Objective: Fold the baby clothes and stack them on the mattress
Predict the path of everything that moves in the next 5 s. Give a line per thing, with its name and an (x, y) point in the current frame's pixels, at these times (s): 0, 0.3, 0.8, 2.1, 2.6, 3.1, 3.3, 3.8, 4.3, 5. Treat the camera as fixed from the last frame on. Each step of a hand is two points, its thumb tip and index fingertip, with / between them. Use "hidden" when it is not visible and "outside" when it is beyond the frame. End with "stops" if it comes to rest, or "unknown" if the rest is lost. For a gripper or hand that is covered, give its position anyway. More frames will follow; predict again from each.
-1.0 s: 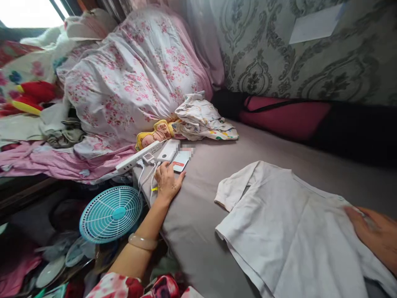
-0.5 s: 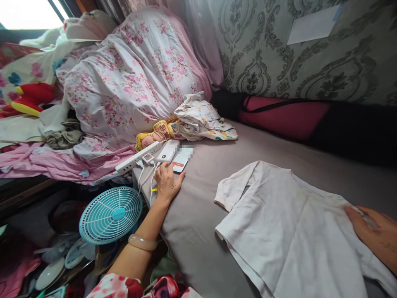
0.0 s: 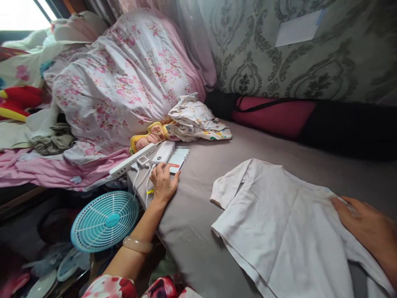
white long-sleeved baby shirt: (292, 230) (292, 230) (286, 238) (302, 225) (308, 231) (304, 224) stops
left hand: (178, 172)/(172, 166) (216, 162)/(215, 158) (272, 167)/(270, 164) (293, 166)/(296, 163) (349, 212)/(349, 200) (352, 216)/(347, 199) (356, 213)/(351, 201) (361, 204)/(357, 204) (359, 202)/(359, 201) (367, 230)/(364, 213)

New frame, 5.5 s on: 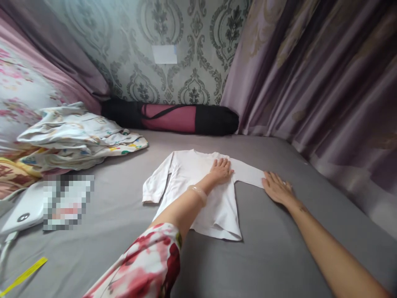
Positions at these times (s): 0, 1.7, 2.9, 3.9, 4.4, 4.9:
left hand: (233, 170)/(230, 162) (129, 157)/(126, 164) (168, 158)/(171, 154) (147, 186)/(147, 187) (163, 223)/(160, 212) (165, 204)/(164, 203)
right hand: (263, 178)/(263, 172) (175, 158)/(177, 152) (173, 159)/(175, 152) (216, 169)/(212, 166) (235, 236)/(234, 220) (237, 232)/(235, 221)

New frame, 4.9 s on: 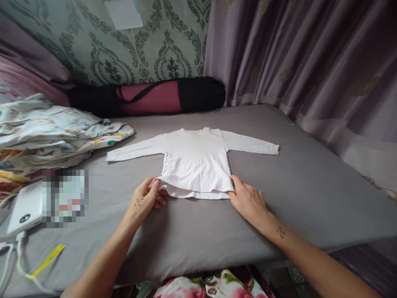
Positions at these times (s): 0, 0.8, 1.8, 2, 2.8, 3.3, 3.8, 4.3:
left hand: (164, 180)/(163, 181) (156, 195)/(166, 191) (177, 191)/(181, 191) (229, 199)/(228, 199) (241, 195)/(241, 201) (271, 242)/(268, 208) (157, 176)/(158, 176) (159, 183)/(155, 188)
right hand: (233, 191)/(231, 183) (237, 189)/(227, 192) (235, 184)/(230, 187) (238, 154)/(232, 155) (235, 149)/(229, 151) (205, 165)/(206, 153) (223, 174)/(218, 161) (232, 186)/(234, 180)

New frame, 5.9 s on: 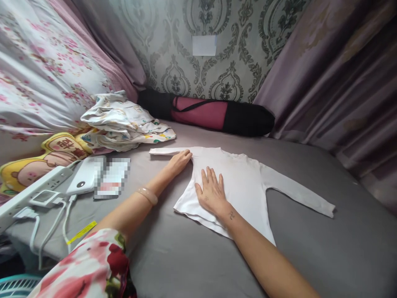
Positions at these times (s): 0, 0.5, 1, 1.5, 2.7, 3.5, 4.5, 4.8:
white long-sleeved baby shirt: (226, 189) (225, 190) (225, 192) (228, 191) (228, 189) (233, 193) (226, 190) (223, 192)
left hand: (187, 158)/(190, 160) (185, 158)/(191, 158) (178, 179)/(174, 183) (190, 198)/(180, 202) (219, 198)/(221, 183) unknown
right hand: (197, 184)/(202, 170) (176, 215)/(169, 199) (266, 209)/(267, 222) (269, 234)/(270, 240) (235, 191)/(236, 178) (268, 250)/(252, 245) (270, 179)/(262, 172) (264, 177)/(263, 170)

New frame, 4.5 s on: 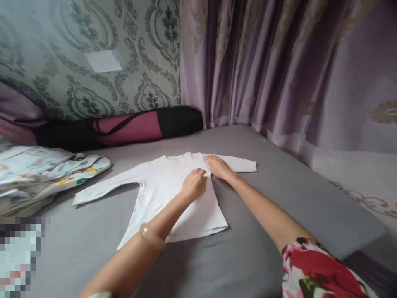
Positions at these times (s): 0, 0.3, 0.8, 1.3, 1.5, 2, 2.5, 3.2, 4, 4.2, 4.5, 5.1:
left hand: (207, 180)/(208, 178) (203, 171)/(198, 162) (203, 171)/(198, 163) (204, 170)/(199, 164) (203, 167)/(200, 162) (208, 163)/(204, 156) (209, 165)/(206, 158) (160, 163)/(164, 163) (161, 164)/(161, 161) (159, 165)/(159, 163) (158, 167)/(158, 163) (167, 171)/(171, 169)
right hand: (210, 164)/(205, 161) (206, 165)/(206, 158) (237, 163)/(235, 157) (251, 162)/(252, 163) (250, 163)/(252, 164) (250, 144)/(249, 144) (218, 136)/(217, 134) (184, 144)/(186, 144) (192, 159)/(194, 153) (191, 159)/(198, 153) (190, 160)/(199, 153) (188, 164)/(196, 156)

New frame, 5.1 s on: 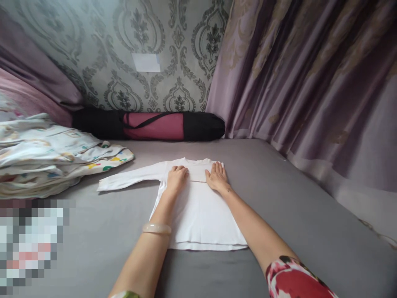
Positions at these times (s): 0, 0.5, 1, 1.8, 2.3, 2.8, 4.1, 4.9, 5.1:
left hand: (187, 174)/(189, 172) (180, 167)/(181, 163) (143, 164)/(143, 164) unknown
right hand: (207, 170)/(215, 164) (187, 174)/(188, 164) (178, 173)/(181, 164) (176, 166)/(181, 159) (165, 169)/(171, 161) (163, 172)/(166, 163) (201, 155)/(187, 163) (207, 165)/(208, 154) unknown

